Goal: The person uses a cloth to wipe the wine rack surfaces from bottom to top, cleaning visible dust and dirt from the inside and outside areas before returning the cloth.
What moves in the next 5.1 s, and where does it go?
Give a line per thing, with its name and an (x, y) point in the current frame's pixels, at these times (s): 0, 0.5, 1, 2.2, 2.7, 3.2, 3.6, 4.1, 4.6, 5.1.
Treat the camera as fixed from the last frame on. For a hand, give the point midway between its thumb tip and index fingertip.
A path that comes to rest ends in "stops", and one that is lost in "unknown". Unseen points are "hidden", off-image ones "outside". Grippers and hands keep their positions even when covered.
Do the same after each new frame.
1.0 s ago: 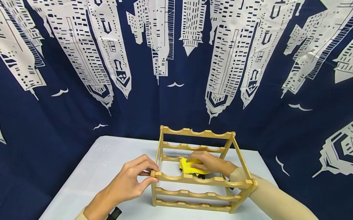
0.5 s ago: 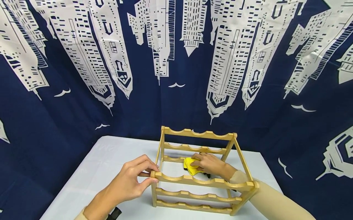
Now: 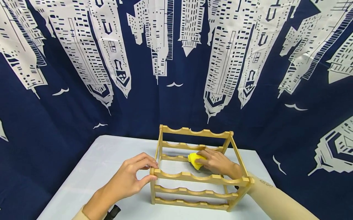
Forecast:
wooden wine rack: (197, 168) (197, 168) (197, 168) (197, 168) (197, 168) (197, 168) (197, 168) (196, 168) (182, 167) (176, 169)
yellow cloth with black trim: (197, 161) (192, 154) (207, 154) (211, 143) (212, 162) (231, 175) (248, 187) (254, 197) (244, 196) (230, 198)
left hand: (162, 175) (161, 174) (161, 174) (162, 175) (162, 173) (172, 175) (215, 184) (220, 181) (197, 177) (181, 174)
right hand: (203, 163) (197, 154) (212, 156) (217, 142) (218, 157) (240, 172) (255, 182) (258, 189) (252, 190) (237, 192)

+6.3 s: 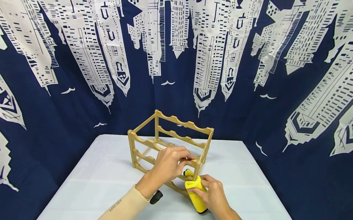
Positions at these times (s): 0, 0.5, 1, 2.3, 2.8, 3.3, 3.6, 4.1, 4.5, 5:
wooden wine rack: (172, 153) (172, 153) (172, 153) (171, 154) (171, 155) (173, 154) (178, 154) (182, 153) stops
yellow cloth with black trim: (196, 193) (196, 197) (199, 187) (221, 177) (220, 178) (214, 179) (209, 181) (197, 179) (177, 185) (179, 188)
left hand: (197, 160) (197, 161) (197, 161) (204, 164) (193, 168) (180, 169) (174, 168) (169, 164) stops
right hand: (195, 185) (193, 191) (198, 175) (223, 169) (223, 169) (216, 171) (211, 173) (197, 172) (176, 181) (176, 191)

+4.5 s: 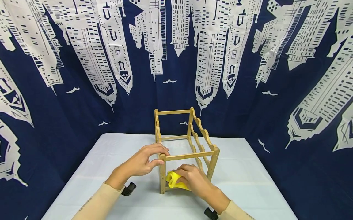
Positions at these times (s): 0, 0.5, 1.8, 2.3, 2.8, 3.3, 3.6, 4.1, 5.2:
wooden wine rack: (184, 150) (184, 150) (184, 150) (184, 150) (184, 150) (184, 150) (184, 150) (184, 150) (172, 150)
yellow cloth with black trim: (179, 181) (181, 185) (199, 170) (192, 151) (188, 157) (181, 158) (197, 157) (211, 151) (195, 152)
left hand: (171, 160) (171, 160) (170, 160) (169, 161) (168, 160) (166, 160) (166, 160) (165, 159) (151, 158)
right hand: (178, 178) (178, 187) (202, 162) (197, 149) (178, 159) (174, 160) (190, 159) (203, 157) (185, 157)

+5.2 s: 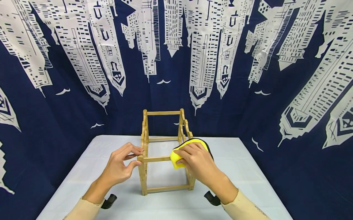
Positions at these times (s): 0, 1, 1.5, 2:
wooden wine rack: (166, 151) (150, 148) stops
yellow cloth with black trim: (189, 153) (187, 166) (175, 178) hidden
left hand: (145, 160) (127, 153) (126, 154) unknown
right hand: (180, 158) (191, 155) (179, 170) unknown

